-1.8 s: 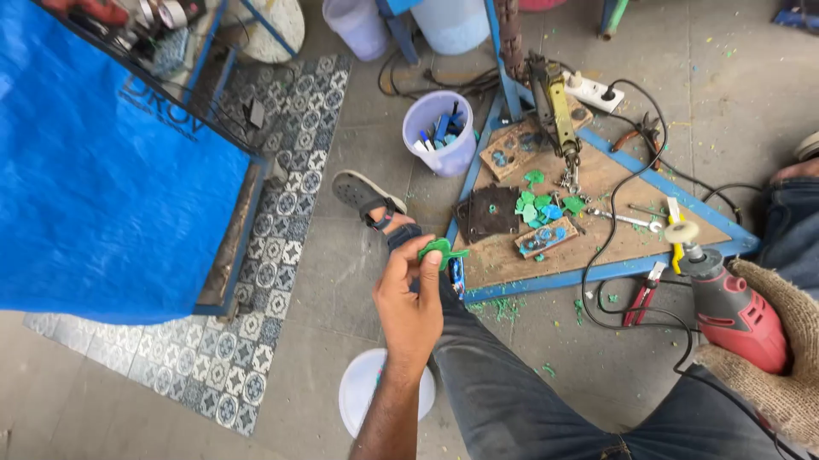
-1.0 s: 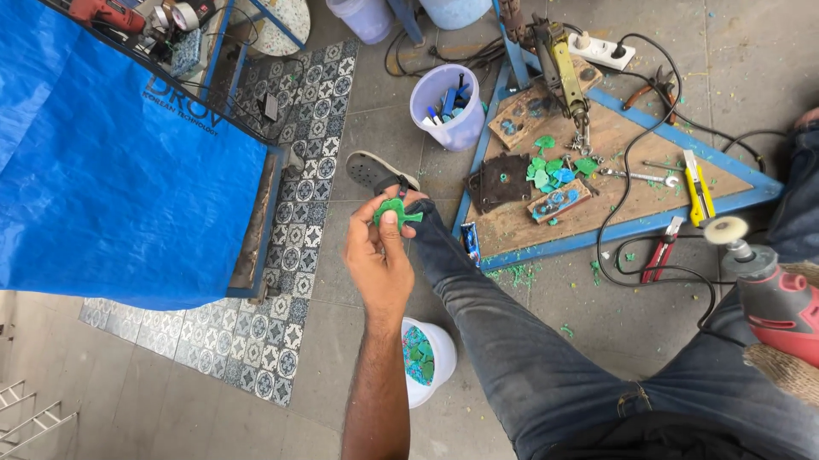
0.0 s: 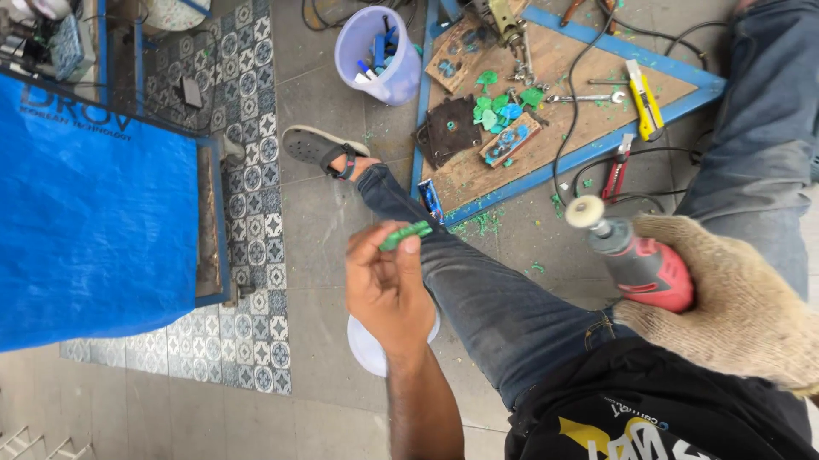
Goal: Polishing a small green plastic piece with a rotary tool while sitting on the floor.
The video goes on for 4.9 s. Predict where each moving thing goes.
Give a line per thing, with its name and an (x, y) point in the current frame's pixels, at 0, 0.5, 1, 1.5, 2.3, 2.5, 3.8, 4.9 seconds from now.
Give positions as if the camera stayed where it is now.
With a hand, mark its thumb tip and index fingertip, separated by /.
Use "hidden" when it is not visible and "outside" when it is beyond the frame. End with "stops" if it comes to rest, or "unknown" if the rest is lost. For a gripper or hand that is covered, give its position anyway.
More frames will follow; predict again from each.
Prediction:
green tree-shaped plastic piece: (406, 235) (454, 237) (453, 248) (462, 245) (458, 247) (460, 245) (470, 242) (459, 239)
red and grey rotary tool: hidden (563, 276) (556, 267) (560, 265) (558, 265) (561, 263) (562, 258) (571, 260)
left hand: (408, 240)/(385, 226) (453, 242)/(445, 231) (468, 252)/(452, 232) (473, 253)/(459, 227) (476, 248)/(459, 229) (477, 251)/(456, 230) (481, 250)/(462, 220) (466, 248)/(446, 220)

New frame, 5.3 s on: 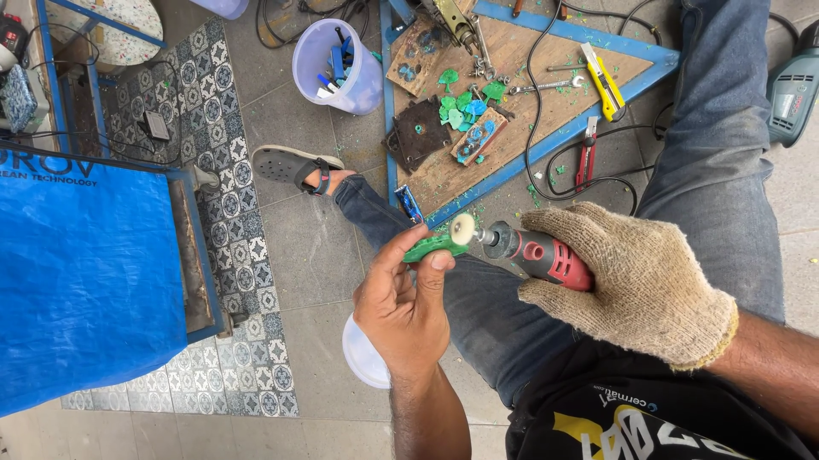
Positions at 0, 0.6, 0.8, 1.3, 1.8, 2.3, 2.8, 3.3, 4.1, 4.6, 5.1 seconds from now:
left hand: (442, 253)/(419, 228) (445, 251)/(422, 229) (444, 248)/(423, 229) (439, 249)/(419, 246) (448, 252)/(423, 239) (459, 254)/(431, 235) (460, 254)/(433, 234) (459, 253)/(433, 234) (460, 254)/(431, 234) (452, 253)/(425, 233) (445, 253)/(419, 234)

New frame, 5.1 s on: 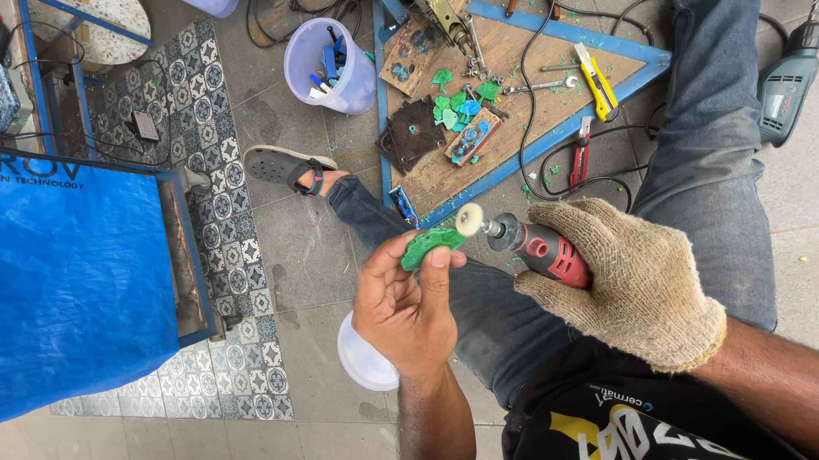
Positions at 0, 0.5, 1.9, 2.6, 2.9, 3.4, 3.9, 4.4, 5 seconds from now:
left hand: (441, 254)/(413, 235) (429, 253)/(405, 235) (429, 242)/(423, 228) (435, 243)/(420, 222) (433, 240)/(418, 222) (434, 236)/(425, 227) (432, 236)/(420, 226) (425, 246)/(398, 222) (428, 247)/(412, 224)
right hand: (519, 289)/(538, 211) (521, 295)/(538, 215) (529, 279)/(540, 208) (527, 283)/(539, 210) (524, 285)/(537, 211) (522, 291)/(534, 218) (520, 293)/(528, 219) (532, 286)/(542, 213) (534, 280)/(541, 208)

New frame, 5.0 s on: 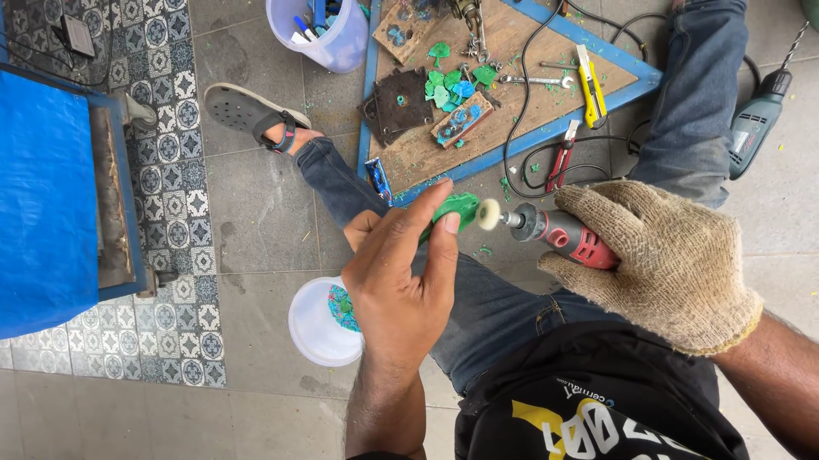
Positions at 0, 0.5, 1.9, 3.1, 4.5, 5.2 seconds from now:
red and grey rotary tool: (563, 234) (567, 237) (566, 237) (560, 237) (568, 237) (556, 252)
left hand: (454, 218)/(445, 189) (456, 217)/(445, 183) (455, 217)/(442, 189) (461, 229)/(437, 209) (455, 231)/(419, 218) (460, 224)/(450, 207)
right hand: (548, 268)/(569, 194) (549, 271)/(569, 196) (549, 274)/(573, 201) (538, 280)/(564, 202) (540, 274)/(568, 199) (534, 295)/(554, 216)

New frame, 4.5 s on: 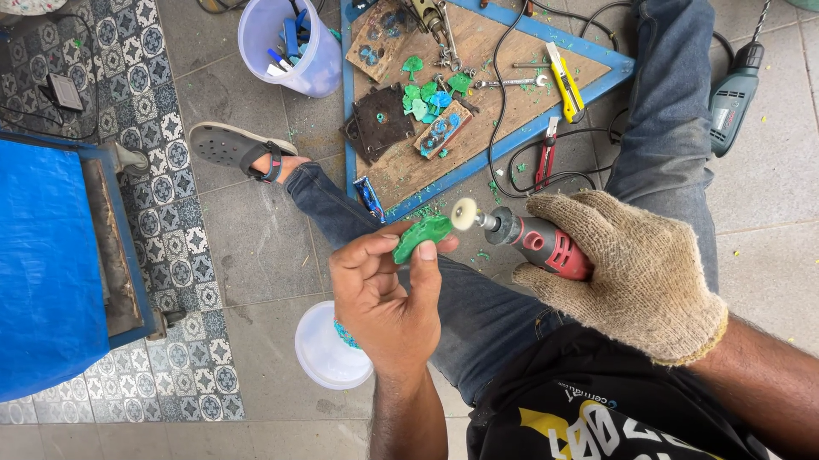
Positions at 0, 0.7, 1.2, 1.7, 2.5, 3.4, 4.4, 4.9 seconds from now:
green tree-shaped plastic piece: (422, 235) (424, 235) (432, 235) (434, 230) (422, 236) (420, 229) (440, 235) (440, 236)
red and grey rotary tool: (537, 241) (528, 257) (528, 259) (519, 268) (528, 258) (543, 253) stops
left hand: (428, 248)/(391, 240) (432, 241)/(418, 227) (429, 238)/(421, 232) (432, 237)/(425, 234) (433, 242)/(417, 226) (418, 241)/(388, 218) (436, 239)/(429, 213) (434, 241)/(434, 211)
right hand: (516, 281)/(533, 205) (513, 302)/(523, 222) (512, 307)/(519, 227) (509, 309)/(515, 230) (514, 303)/(524, 222) (526, 299)/(533, 221) (528, 292)/(538, 214) (533, 291)/(541, 213)

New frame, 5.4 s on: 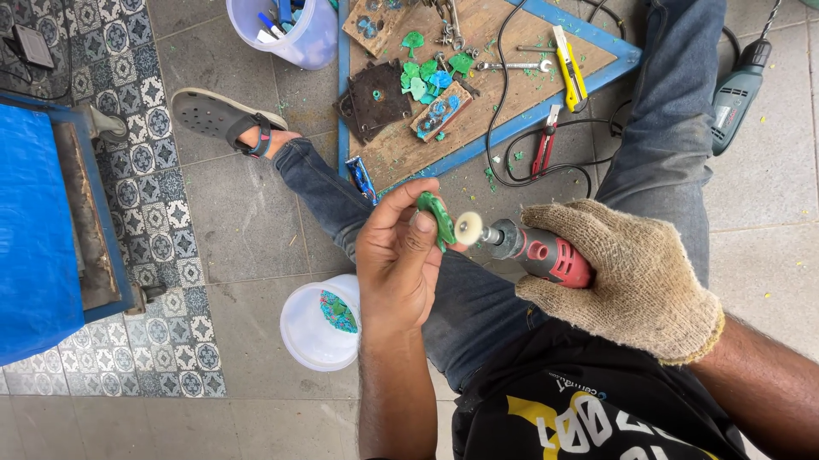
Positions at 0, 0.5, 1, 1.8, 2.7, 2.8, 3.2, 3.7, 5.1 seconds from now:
green tree-shaped plastic piece: (438, 217) (427, 211) (440, 211) (436, 201) (442, 195) (441, 194) (437, 194) (424, 190) (419, 199)
red and grey rotary tool: (539, 252) (539, 247) (547, 239) (540, 245) (519, 256) (517, 260) (516, 262) (530, 251) (531, 251)
left hand: (425, 217)/(430, 185) (425, 215)/(414, 186) (446, 221)/(405, 184) (427, 209)/(419, 185) (432, 206)/(420, 186) (430, 206)/(420, 186) (424, 204)/(414, 183) (413, 202)/(404, 185) (407, 206)/(394, 173)
right hand: (521, 296)/(532, 218) (523, 292)/(534, 213) (527, 285)/(540, 209) (525, 283)/(536, 212) (507, 291)/(519, 220) (507, 298)/(516, 226) (507, 298)/(516, 228) (513, 293)/(524, 222) (516, 290)/(527, 220)

